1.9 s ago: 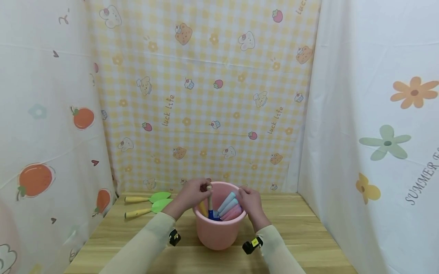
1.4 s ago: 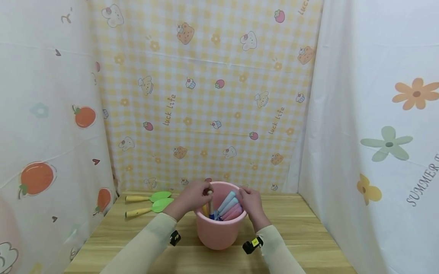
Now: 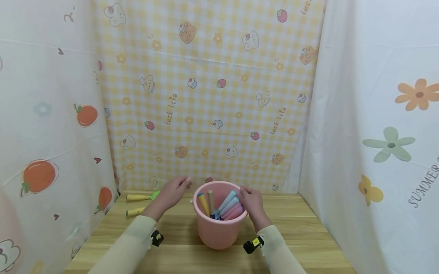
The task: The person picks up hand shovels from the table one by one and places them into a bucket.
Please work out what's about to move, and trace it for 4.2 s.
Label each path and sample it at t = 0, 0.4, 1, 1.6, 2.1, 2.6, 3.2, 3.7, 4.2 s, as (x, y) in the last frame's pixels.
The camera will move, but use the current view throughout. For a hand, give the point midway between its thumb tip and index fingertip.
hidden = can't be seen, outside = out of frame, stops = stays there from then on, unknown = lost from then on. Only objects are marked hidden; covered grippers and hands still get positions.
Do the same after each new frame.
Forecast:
green shovel with yellow handle: (143, 210) (143, 210) (143, 210) (150, 208) (151, 207) (151, 208) (151, 210) (151, 210) (154, 203)
left hand: (188, 182) (172, 185) (149, 201) (142, 207) (140, 213) (141, 216) (144, 215) (144, 215) (147, 206)

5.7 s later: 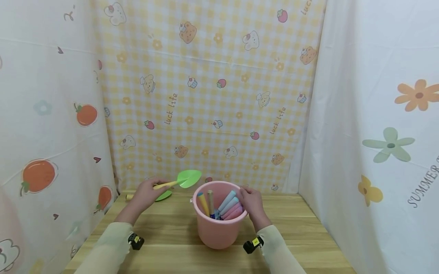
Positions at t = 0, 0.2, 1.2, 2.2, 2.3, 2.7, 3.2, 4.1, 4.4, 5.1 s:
green shovel with yellow handle: (176, 183) (180, 181) (195, 182) (201, 187) (202, 189) (204, 191) (207, 196) stops
left hand: (167, 185) (170, 183) (183, 182) (190, 179) (191, 179) (194, 178) (202, 181) (208, 184) (207, 181) (205, 182)

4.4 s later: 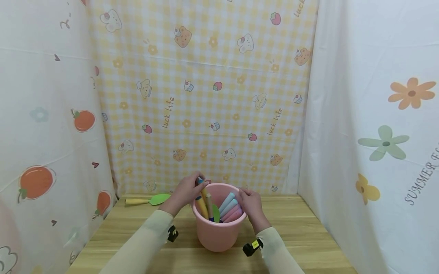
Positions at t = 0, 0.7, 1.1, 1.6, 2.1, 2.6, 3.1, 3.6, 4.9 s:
left hand: (205, 183) (203, 185) (204, 187) (203, 187) (192, 184) (163, 191) (146, 202) (138, 204) unknown

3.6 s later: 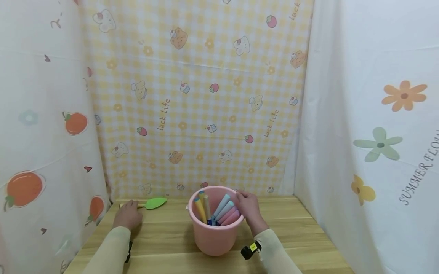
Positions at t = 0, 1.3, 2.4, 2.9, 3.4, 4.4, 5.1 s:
green shovel with yellow handle: (145, 205) hidden (152, 212) (155, 213) (157, 214) (165, 196) (174, 185)

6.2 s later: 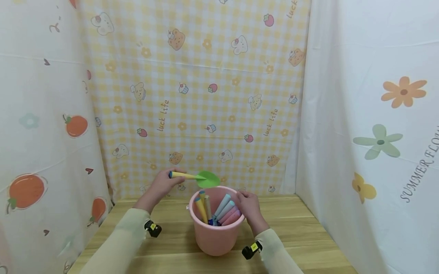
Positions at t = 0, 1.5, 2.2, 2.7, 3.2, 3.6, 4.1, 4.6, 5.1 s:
green shovel with yellow handle: (195, 177) (206, 183) (210, 195) (212, 202) (212, 203) (212, 203) (211, 205) (211, 206) (212, 209)
left hand: (182, 177) (196, 174) (203, 181) (209, 185) (211, 183) (212, 183) (211, 185) stops

